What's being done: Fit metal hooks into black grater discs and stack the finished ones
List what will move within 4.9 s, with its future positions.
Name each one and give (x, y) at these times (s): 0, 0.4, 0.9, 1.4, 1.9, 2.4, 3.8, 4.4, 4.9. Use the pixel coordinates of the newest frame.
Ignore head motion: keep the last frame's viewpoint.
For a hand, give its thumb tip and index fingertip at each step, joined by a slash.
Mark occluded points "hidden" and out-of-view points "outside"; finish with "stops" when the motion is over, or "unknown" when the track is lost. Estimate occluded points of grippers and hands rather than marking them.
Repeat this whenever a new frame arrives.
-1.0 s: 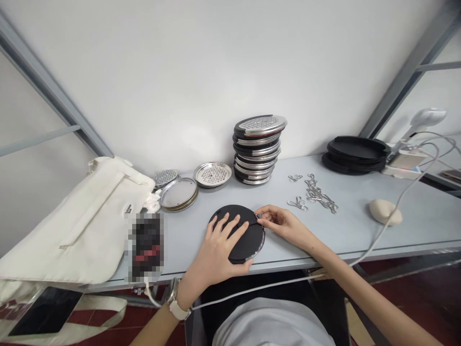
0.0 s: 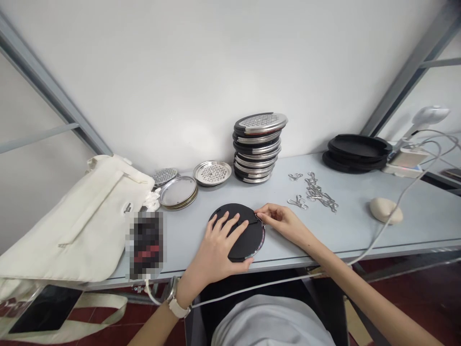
right hand: (258, 214)/(255, 217) (257, 215)/(257, 216) (257, 214)/(257, 212) (256, 215)/(257, 214) (256, 213)/(266, 224) (257, 213)/(265, 225) (259, 218)/(268, 226) stops

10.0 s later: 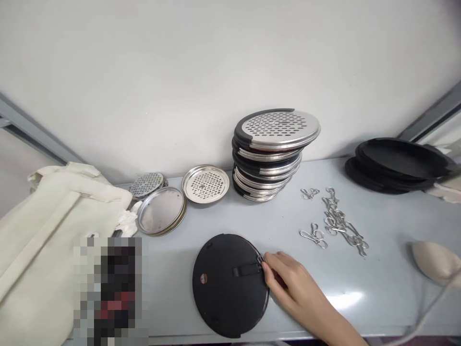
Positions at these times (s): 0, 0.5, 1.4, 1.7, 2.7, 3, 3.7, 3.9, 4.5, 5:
right hand: (264, 265)/(273, 283) (264, 264)/(271, 282) (265, 268)/(276, 288) (267, 269)/(280, 291) (267, 269)/(282, 288) (267, 270)/(281, 289) (267, 270)/(275, 289) (267, 271)/(273, 288) (266, 268)/(274, 287) (266, 270)/(273, 281)

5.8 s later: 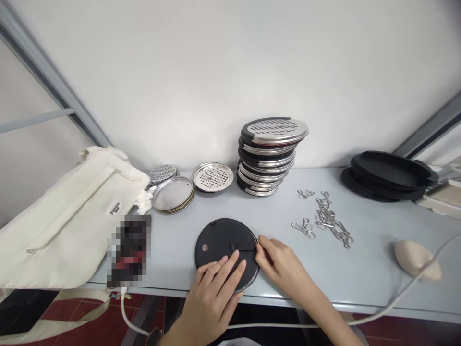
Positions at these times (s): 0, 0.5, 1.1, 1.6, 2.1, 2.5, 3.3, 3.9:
small metal wire hook: (255, 241) (255, 241) (256, 242) (255, 241) (256, 242) (254, 241) (253, 234) (252, 232)
left hand: (235, 287)/(245, 263) (237, 288)/(246, 263) (237, 289)/(246, 263) (235, 289)/(245, 264) (236, 289)/(245, 265) (238, 289)/(244, 263) (240, 278)/(244, 256) (240, 274)/(244, 252)
right hand: (258, 246)/(262, 258) (258, 244)/(263, 258) (258, 245)/(265, 261) (257, 244)/(266, 259) (259, 243)/(263, 255) (257, 242)/(263, 254) (255, 238)/(255, 249) (254, 232)/(252, 242)

